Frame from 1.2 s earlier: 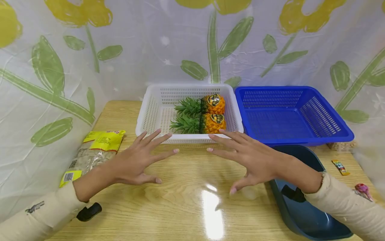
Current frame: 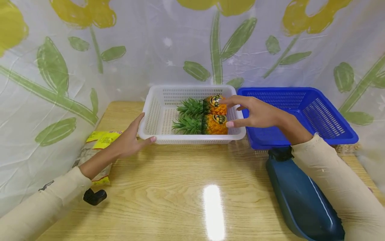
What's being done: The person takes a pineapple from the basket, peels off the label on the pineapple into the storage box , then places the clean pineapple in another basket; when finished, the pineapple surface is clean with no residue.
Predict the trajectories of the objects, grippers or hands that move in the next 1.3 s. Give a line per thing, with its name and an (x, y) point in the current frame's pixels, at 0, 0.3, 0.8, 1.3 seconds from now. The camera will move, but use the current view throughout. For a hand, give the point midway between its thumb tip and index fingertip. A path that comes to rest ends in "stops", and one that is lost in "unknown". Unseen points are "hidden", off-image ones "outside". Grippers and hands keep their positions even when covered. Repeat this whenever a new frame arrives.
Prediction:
right hand: (219, 114) (217, 106) (211, 96) (207, 92)

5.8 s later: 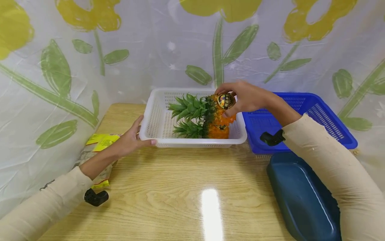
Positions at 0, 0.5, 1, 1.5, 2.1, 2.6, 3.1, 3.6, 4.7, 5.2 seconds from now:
small pineapple: (210, 109) (209, 131) (207, 155) (208, 164) (205, 177) stops
round black and gold sticker label: (226, 100) (226, 122) (225, 144) (225, 154) (221, 169) (221, 171) (220, 170) (218, 171) stops
left hand: (147, 126) (147, 126) (148, 126) (147, 126) (144, 127) (132, 120) (142, 125) (172, 148) (194, 166) (196, 171)
right hand: (214, 106) (213, 126) (212, 148) (211, 158) (210, 171) (210, 174) (209, 172) stops

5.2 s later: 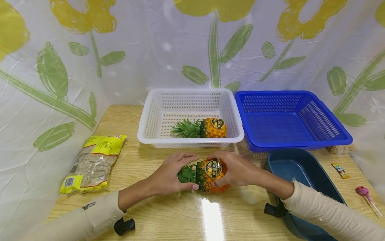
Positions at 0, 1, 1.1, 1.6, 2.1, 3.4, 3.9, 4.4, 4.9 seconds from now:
round black and gold sticker label: (214, 169) (213, 169) (213, 170) (213, 171) (212, 170) (212, 171) (212, 168) (216, 164) (222, 165)
right hand: (204, 170) (204, 170) (205, 169) (212, 162) (209, 166) (212, 167) (213, 165) (216, 162) (219, 161)

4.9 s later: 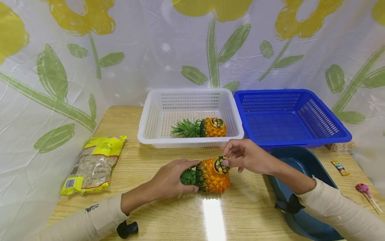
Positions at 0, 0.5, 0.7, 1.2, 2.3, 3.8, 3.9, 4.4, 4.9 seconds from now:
round black and gold sticker label: (222, 165) (232, 166) (236, 167) (246, 170) (272, 170) (279, 168) stops
right hand: (219, 160) (226, 158) (230, 158) (239, 162) (266, 161) (273, 162) stops

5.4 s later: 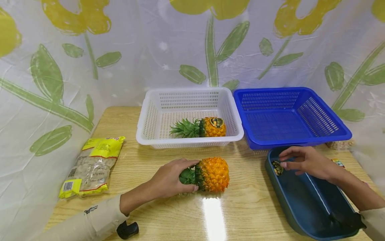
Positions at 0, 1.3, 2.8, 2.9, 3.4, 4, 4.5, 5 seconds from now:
small pineapple: (200, 175) (201, 174) (200, 175) (201, 175) (202, 174) (212, 170) (224, 159) (238, 141)
left hand: (194, 173) (195, 172) (194, 173) (194, 173) (195, 174) (189, 161) (176, 145) (171, 137)
right hand: (274, 159) (226, 167) (202, 172) (202, 172) (205, 173) (215, 167) (227, 156) (241, 140)

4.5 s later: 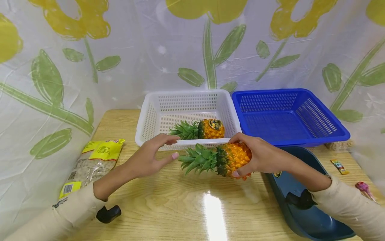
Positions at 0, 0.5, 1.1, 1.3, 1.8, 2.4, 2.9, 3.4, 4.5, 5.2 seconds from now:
small pineapple: (223, 160) (236, 142) (253, 120) (256, 115) (262, 110) (271, 104) (280, 103) (278, 110) (274, 114) (274, 114)
left hand: (175, 147) (170, 139) (170, 144) stops
right hand: (225, 157) (239, 141) (254, 119) (257, 113) (263, 108) (272, 103) (281, 101) (278, 108) (276, 111) (275, 109)

